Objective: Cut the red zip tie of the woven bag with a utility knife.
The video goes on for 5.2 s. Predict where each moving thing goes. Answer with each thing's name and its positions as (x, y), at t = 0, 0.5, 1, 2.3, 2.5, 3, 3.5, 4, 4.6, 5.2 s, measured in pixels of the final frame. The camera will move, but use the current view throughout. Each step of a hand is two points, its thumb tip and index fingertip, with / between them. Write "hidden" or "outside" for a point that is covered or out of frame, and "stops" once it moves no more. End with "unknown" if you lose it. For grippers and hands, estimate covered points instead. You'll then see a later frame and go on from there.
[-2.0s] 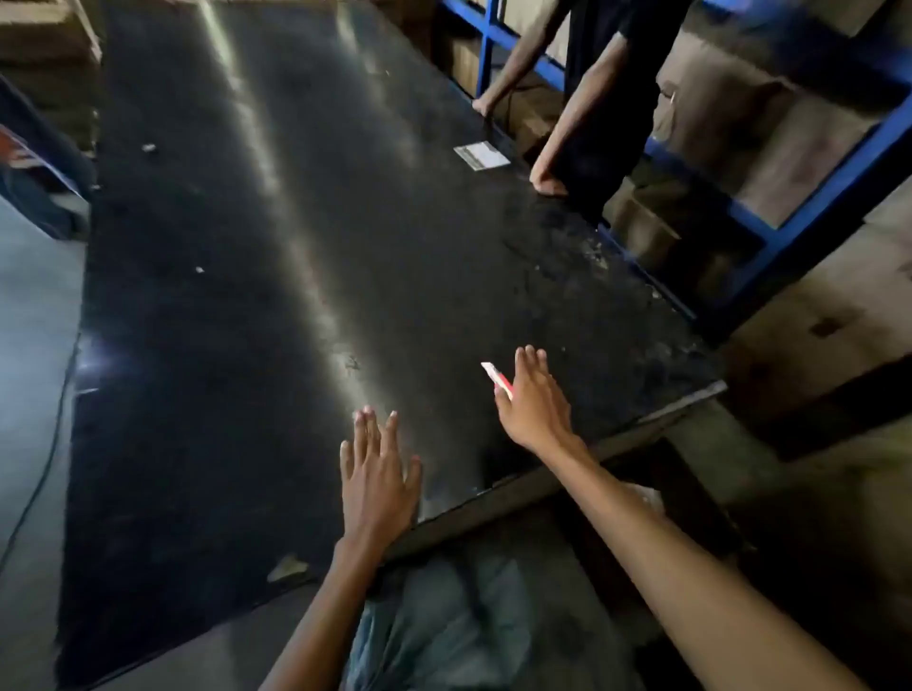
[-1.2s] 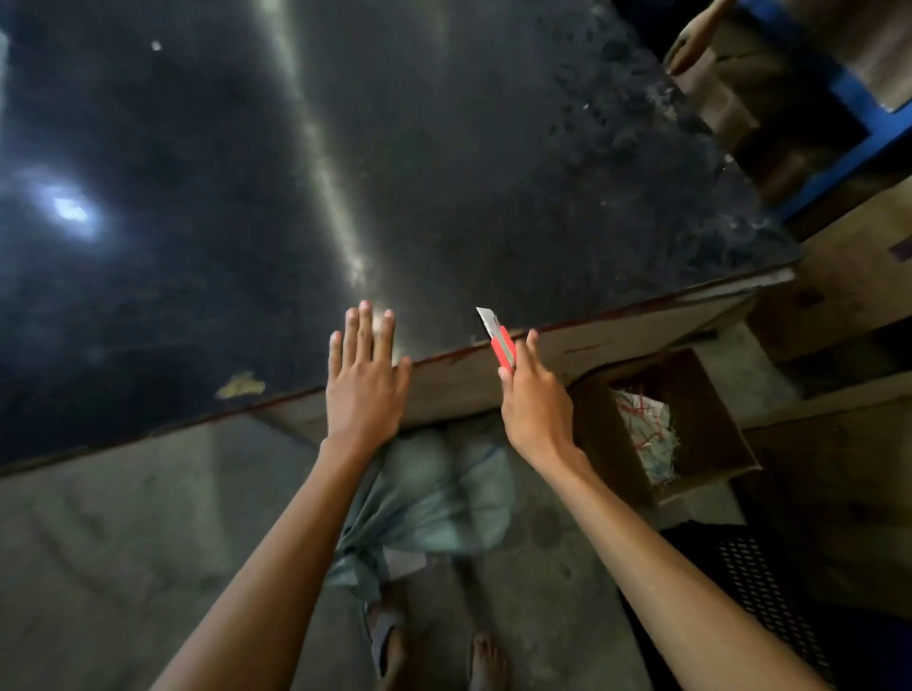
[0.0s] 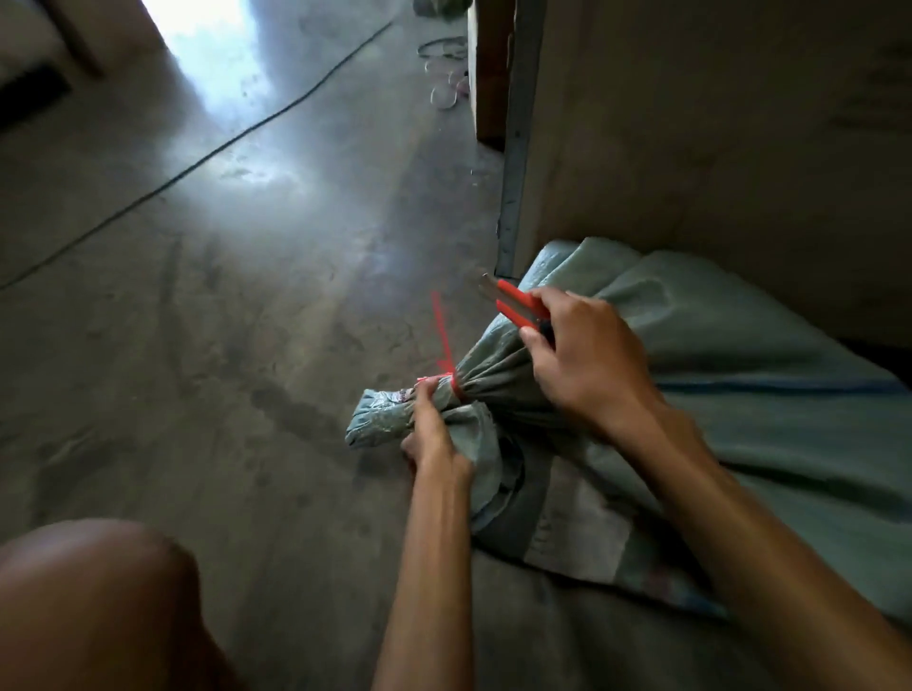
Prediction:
green woven bag: (684, 399) (712, 441) (734, 410) (697, 382) (696, 381) (695, 384) (696, 384) (695, 368) (685, 385) (693, 366)
red utility knife: (522, 305) outside outside outside outside outside outside outside outside outside
red zip tie: (450, 370) (657, 217) (797, 182) (772, 155) (777, 150) (779, 152) (782, 163) (792, 159) (760, 175) (760, 163)
left hand: (450, 370)/(450, 391) (696, 152)/(714, 177) (866, 149)/(842, 159) outside outside outside outside outside outside/(861, 65) outside/(854, 70)
right hand: (521, 325)/(521, 301) outside outside outside outside outside outside outside outside outside

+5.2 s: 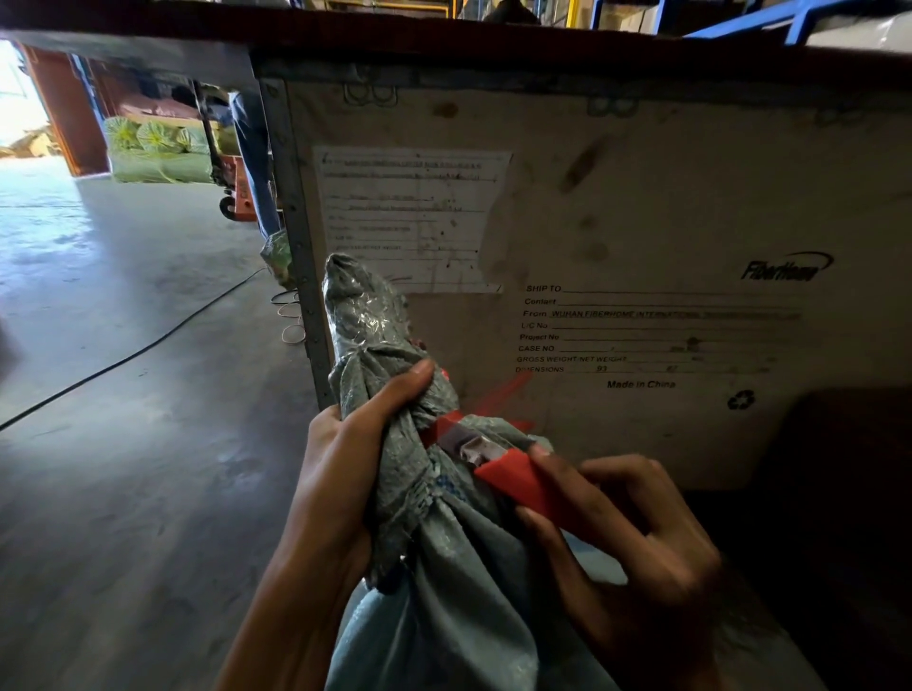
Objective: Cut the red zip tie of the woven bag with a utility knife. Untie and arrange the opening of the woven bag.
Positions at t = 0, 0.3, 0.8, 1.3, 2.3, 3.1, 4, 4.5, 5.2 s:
green woven bag: (449, 570) (454, 572) (480, 531) (465, 523) (536, 536) (518, 549) (522, 579) (477, 554) (487, 533)
red utility knife: (527, 484) (528, 487) (536, 451) (522, 426) (627, 353) (628, 420) (644, 439) (589, 452) (567, 440)
red zip tie: (453, 419) (454, 419) (462, 381) (455, 358) (494, 422) hidden hidden hidden hidden
left hand: (440, 381)/(442, 398) (438, 382)/(449, 405) (433, 362)/(448, 378) (410, 345)/(390, 360) (482, 414)/(506, 425) (501, 408)/(533, 424) (500, 475)/(512, 405) (431, 368)/(484, 416) (455, 385)/(497, 426)
right hand: (530, 499)/(547, 448) (535, 499)/(551, 460) (522, 459)/(550, 430) (503, 431)/(533, 409) (602, 354)/(638, 350) (592, 423)/(601, 418) (585, 477)/(628, 450) (568, 465)/(589, 444) (558, 464)/(552, 460)

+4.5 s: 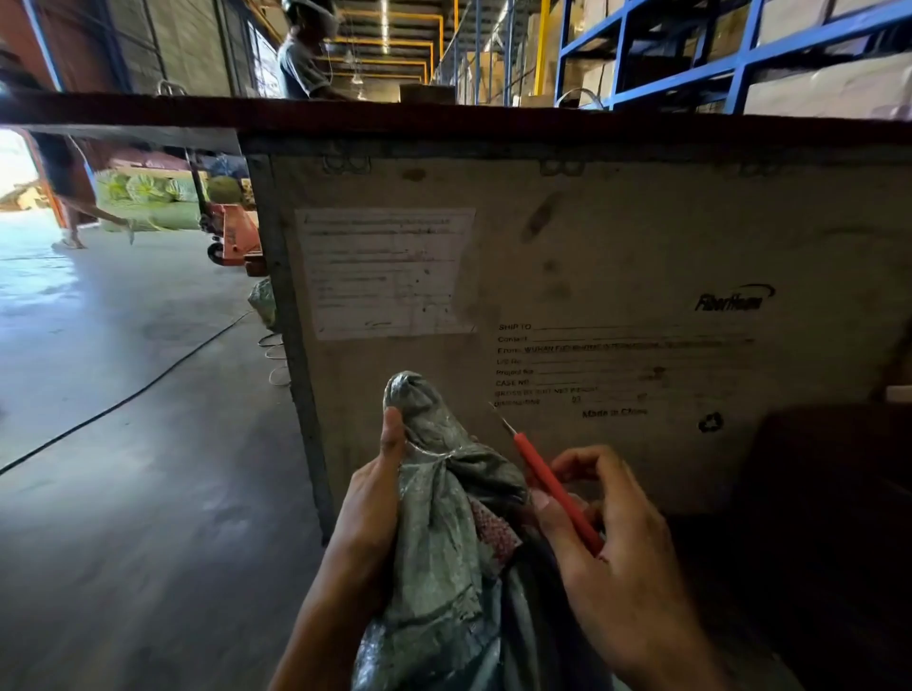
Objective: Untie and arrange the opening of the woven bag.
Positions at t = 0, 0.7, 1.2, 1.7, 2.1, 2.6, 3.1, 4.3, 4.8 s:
green woven bag: (449, 584) (459, 564) (455, 566) (428, 588) (433, 584) (479, 616) (484, 628) (512, 632) (508, 625)
red utility knife: (547, 480) (526, 470) (522, 469) (488, 509) (556, 486) (578, 466) (598, 463) (616, 463) (596, 483)
red zip tie: hidden hidden hidden hidden (484, 513) hidden hidden (580, 622) (581, 667)
left hand: (403, 409)/(457, 451) (425, 424)/(469, 460) (423, 421)/(473, 462) (394, 418)/(443, 466) (356, 408)/(419, 454) (497, 511)/(481, 446) (459, 496)/(493, 472) (497, 453)/(458, 425) (469, 471)/(471, 437)
right hand: (528, 493)/(547, 473) (518, 493)/(513, 489) (517, 493)/(513, 487) (480, 528)/(485, 510) (532, 499)/(535, 493) (515, 509)/(535, 471) (559, 498)/(563, 462) (584, 478)/(581, 451) (541, 530)/(531, 453)

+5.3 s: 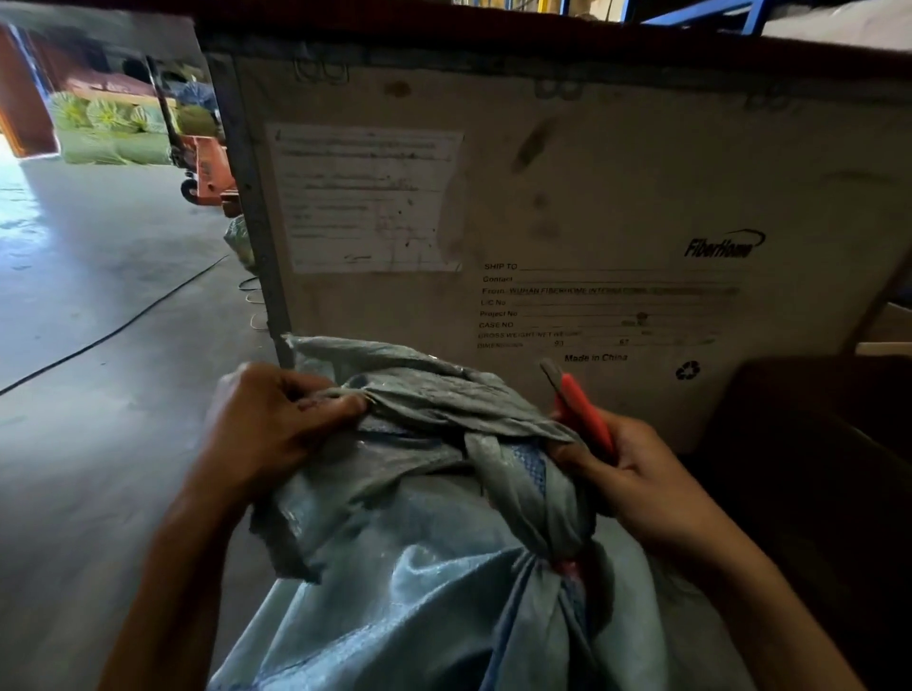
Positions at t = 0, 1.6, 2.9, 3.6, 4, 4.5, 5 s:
green woven bag: (449, 549) (462, 524) (475, 488) (481, 539) (458, 558) (470, 546) (449, 520)
red utility knife: (583, 410) (545, 408) (666, 397) (623, 405) (564, 423) (600, 405) (507, 457)
red zip tie: (564, 567) (481, 609) hidden hidden hidden (451, 444) (438, 418)
left hand: (371, 391)/(367, 405) (405, 432)/(423, 435) (352, 384)/(388, 368) (381, 395)/(380, 398) (453, 436)/(419, 389) (441, 426)/(449, 402) (425, 401)/(422, 384)
right hand: (542, 435)/(522, 418) (486, 431)/(490, 435) (610, 396)/(592, 398) (573, 401)/(574, 394) (502, 420)/(510, 390) (542, 408)/(553, 388) (500, 453)/(512, 460)

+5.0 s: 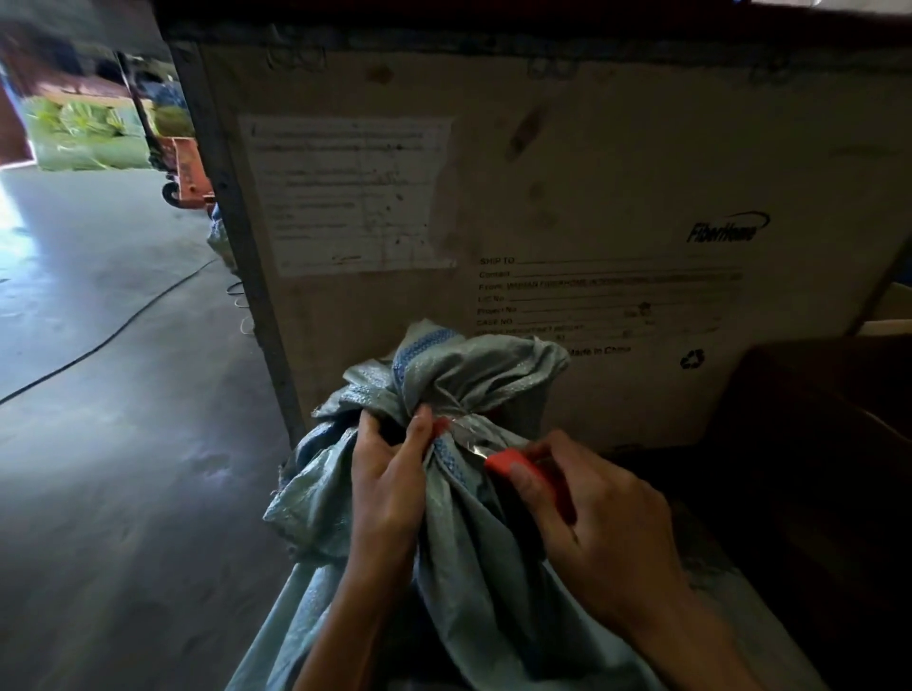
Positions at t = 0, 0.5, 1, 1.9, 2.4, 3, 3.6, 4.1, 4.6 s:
green woven bag: (456, 534) (459, 532) (457, 527) (431, 540) (440, 550) (453, 546) (494, 611) (506, 638) (493, 561)
red utility knife: (516, 467) (526, 464) (521, 462) (511, 483) (528, 487) (530, 486) (671, 508) outside outside
red zip tie: (439, 426) (444, 423) (442, 421) (419, 421) (434, 429) (428, 430) (499, 499) (497, 526) (453, 473)
left hand: (425, 409)/(421, 390) (431, 397)/(410, 375) (427, 396)/(404, 373) (407, 399)/(395, 409) (426, 401)/(395, 421) (417, 399)/(416, 420) (503, 475)/(475, 453) (503, 501)/(539, 509) (518, 470)/(484, 414)
right hand: (509, 464)/(521, 469) (523, 454)/(542, 467) (514, 463)/(529, 453) (482, 481)/(504, 461) (496, 491)/(528, 479) (501, 490)/(521, 468) (655, 528)/(677, 511) outside (545, 443)/(543, 460)

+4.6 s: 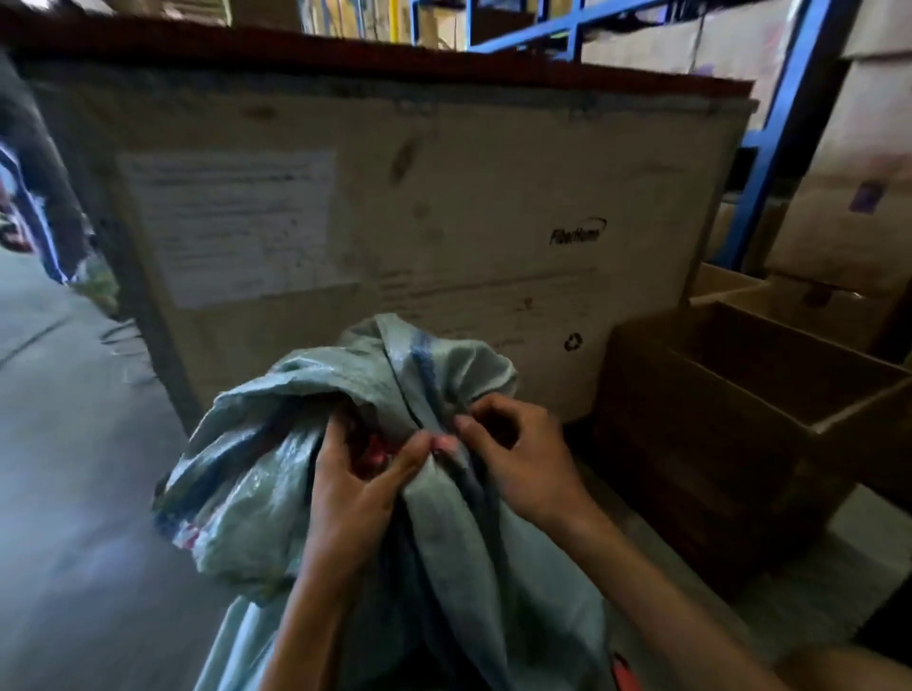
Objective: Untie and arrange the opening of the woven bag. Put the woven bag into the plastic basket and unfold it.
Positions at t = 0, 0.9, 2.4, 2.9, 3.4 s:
green woven bag: (420, 520) (426, 537) hidden hidden outside
red zip tie: (376, 453) (328, 535) hidden hidden outside
left hand: (431, 440)/(397, 400) (358, 458)/(345, 453) unknown
right hand: (451, 415)/(452, 430) (506, 454)/(510, 432) unknown

